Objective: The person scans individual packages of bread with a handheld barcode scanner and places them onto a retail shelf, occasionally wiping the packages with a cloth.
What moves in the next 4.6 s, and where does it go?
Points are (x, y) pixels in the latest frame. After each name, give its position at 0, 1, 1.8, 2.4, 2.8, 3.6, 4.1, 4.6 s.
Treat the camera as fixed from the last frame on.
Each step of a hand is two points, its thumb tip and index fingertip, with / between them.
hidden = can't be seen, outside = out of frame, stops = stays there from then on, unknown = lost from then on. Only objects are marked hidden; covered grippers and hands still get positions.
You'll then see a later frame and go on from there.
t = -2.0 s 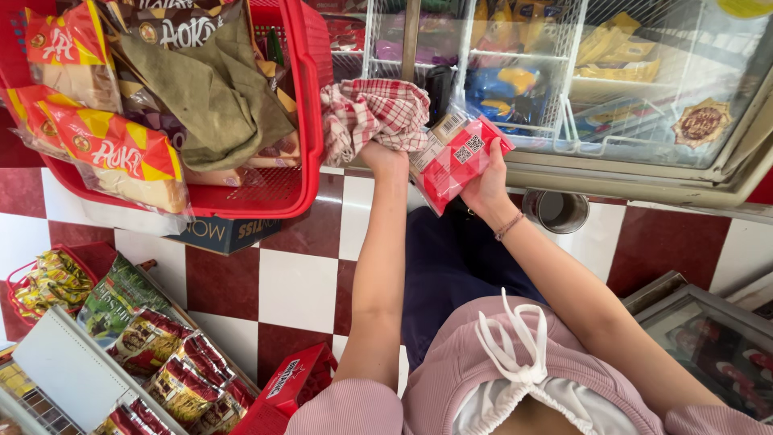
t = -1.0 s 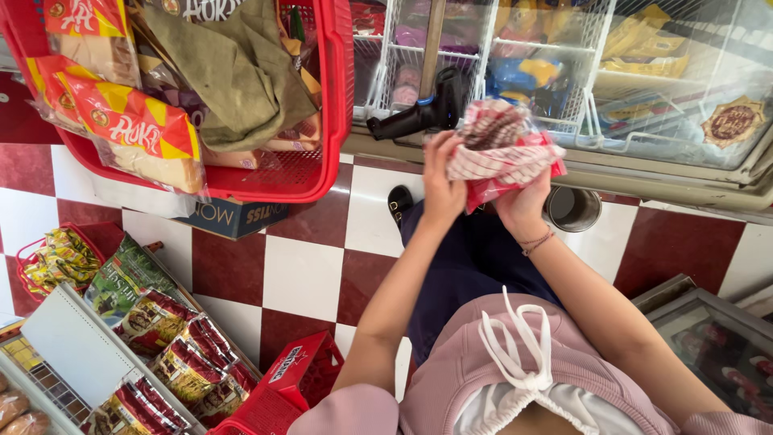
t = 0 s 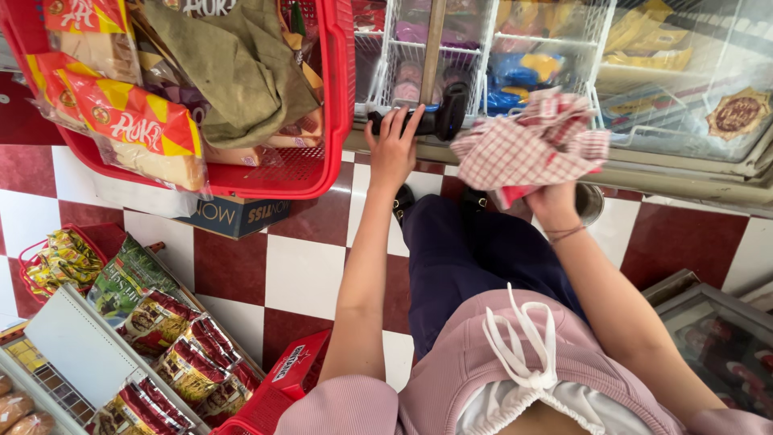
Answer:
red and white checkered cloth: (534, 145) (603, 144) (560, 126) (520, 189) (430, 113) (531, 101) (547, 125) (445, 40)
pink Aoka bread package: (519, 187) (581, 196) (621, 167) (613, 127) (578, 126) (551, 179) (563, 151) (602, 150)
black handheld barcode scanner: (425, 120) (480, 131) (473, 129) stops
left hand: (412, 138)/(420, 103) (461, 148)/(474, 119) (571, 182)/(586, 134) (557, 211)/(551, 201) (517, 177)/(481, 126) (560, 178)/(552, 122) (571, 155)/(589, 133) (484, 82)/(481, 56)
right hand: (568, 138)/(549, 120) (636, 156)/(622, 139) (641, 195)/(599, 131) (693, 138)/(570, 149) (699, 120)/(630, 66) (611, 135)/(550, 115) (639, 117)/(590, 115) (708, 119)/(633, 94)

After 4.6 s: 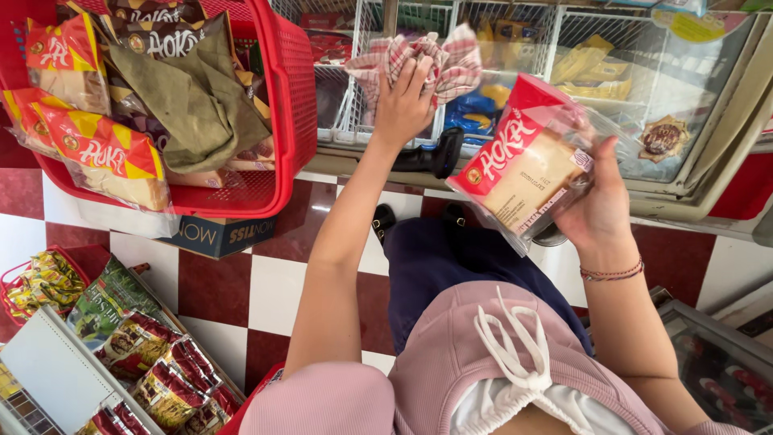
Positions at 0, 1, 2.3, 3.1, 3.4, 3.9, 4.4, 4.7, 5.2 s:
red and white checkered cloth: (417, 68) (388, 73) stops
pink Aoka bread package: (531, 163) (477, 156) (526, 131) (414, 97) (357, 76) (107, 44) (178, 106) (192, 96) (278, 34)
black handheld barcode scanner: (429, 157) (429, 157) (424, 212) (164, 80) (159, 49) (142, 43) stops
left hand: (440, 104)/(435, 80) (413, 159)/(450, 154) (436, 245)/(430, 227) (213, 117)/(131, 84) (207, 91)/(131, 59) (134, 135)/(70, 20) outside/(64, 14) outside/(99, 12) (204, 84)/outside
right hand: (613, 133)/(555, 112) (528, 150)/(511, 133) (541, 152)/(551, 119) (433, 119)/(439, 86) (378, 103)/(384, 65) (182, 165)/(172, 53) (288, 45)/(278, 60) (313, 43)/(294, 43) (334, 69)/outside

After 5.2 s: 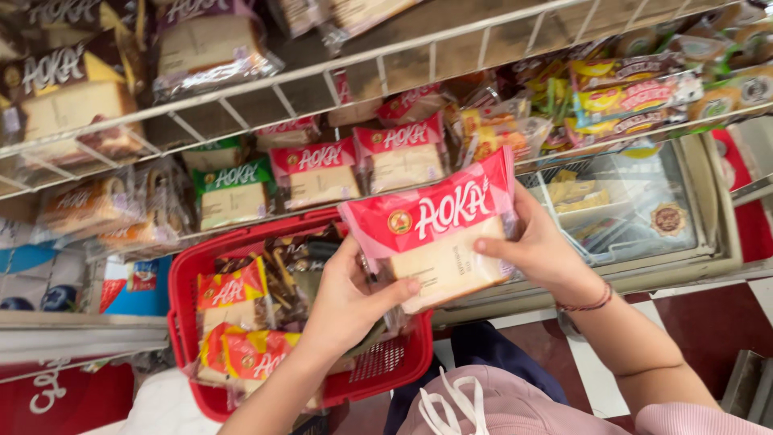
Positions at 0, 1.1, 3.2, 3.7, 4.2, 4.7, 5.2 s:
pink Aoka bread package: (437, 236) outside hidden hidden hidden hidden hidden
orange and yellow Aoka bread package: (266, 362) (266, 362) (266, 362) (283, 334) (290, 333) (274, 316) (251, 285)
left hand: (413, 282)/(387, 215) outside (302, 327)/(286, 321) (230, 328)/(208, 322) (232, 326)/(222, 321) (199, 330)/(201, 329) (254, 347)/(260, 343)
right hand: (474, 246)/(478, 179) outside unknown

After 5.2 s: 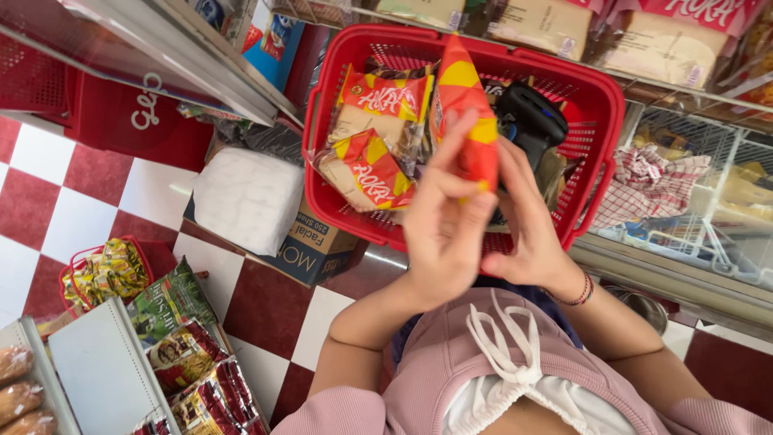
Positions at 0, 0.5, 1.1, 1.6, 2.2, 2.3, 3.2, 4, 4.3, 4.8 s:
black handheld barcode scanner: (529, 127) (529, 127) (524, 169) (570, 217) (552, 152) (552, 156) (742, 210) stops
orange and yellow Aoka bread package: (465, 127) (651, 135) (702, 162) (694, 166) (711, 181) (712, 188) outside outside outside outside
left hand: (479, 194)/(476, 194) (516, 173)/(508, 157) (516, 220)/(501, 211) (543, 275)/(535, 251) (537, 197)/(518, 147) (541, 201)/(522, 149) outside outside outside unknown
right hand: (482, 250)/(499, 150) (635, 182)/(670, 145) (685, 204)/(722, 170) (676, 204)/(707, 172) (679, 216)/(737, 190) (682, 223)/(739, 198) outside outside outside outside

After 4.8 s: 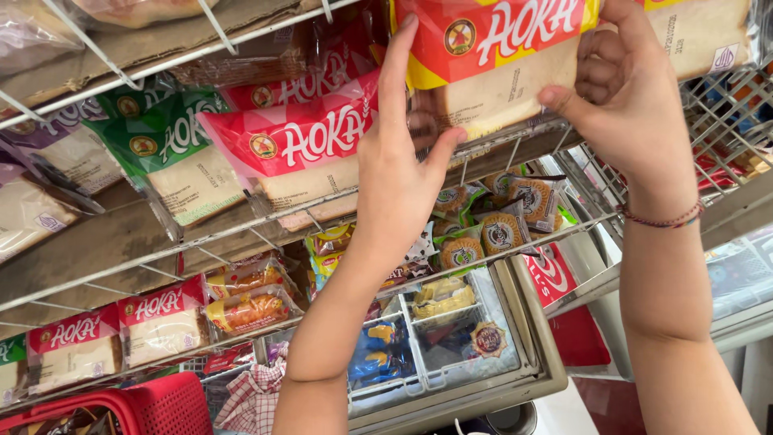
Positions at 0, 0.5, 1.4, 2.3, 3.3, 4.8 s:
orange and yellow Aoka bread package: (498, 54) (495, 54) (497, 71) (495, 86) hidden hidden
left hand: (463, 133)/(401, 29) (450, 124)/(400, 25) (438, 138)/(425, 66) (423, 139)/(424, 133) outside outside
right hand: (542, 90)/(579, 1) (526, 95)/(559, 3) (539, 103)/(559, 43) (554, 85)/(581, 65) (298, 381)/(300, 371) outside

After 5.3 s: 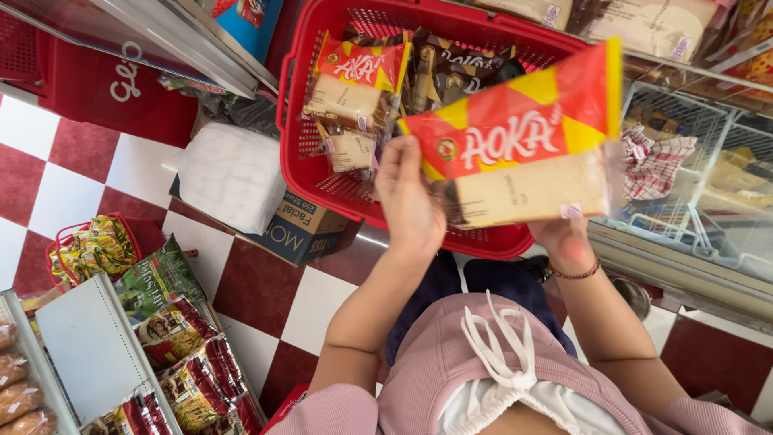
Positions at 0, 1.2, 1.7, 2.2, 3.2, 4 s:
orange and yellow Aoka bread package: (517, 147) (674, 159) (636, 147) (575, 140) (611, 144) (595, 193)
olive green cloth: hidden (506, 144) (563, 148) (531, 155) (477, 191) (561, 186)
left hand: (407, 140)/(414, 142) (519, 197)/(527, 136) (562, 195)/(537, 130) (565, 220)/(561, 169) (496, 212)/(471, 167) (576, 271)/(598, 212)
right hand: (586, 234)/(562, 146) (763, 195)/(717, 134) (636, 201)/(620, 156) (583, 194)/(537, 182) (646, 159)/(586, 128) (586, 206)/(544, 181)

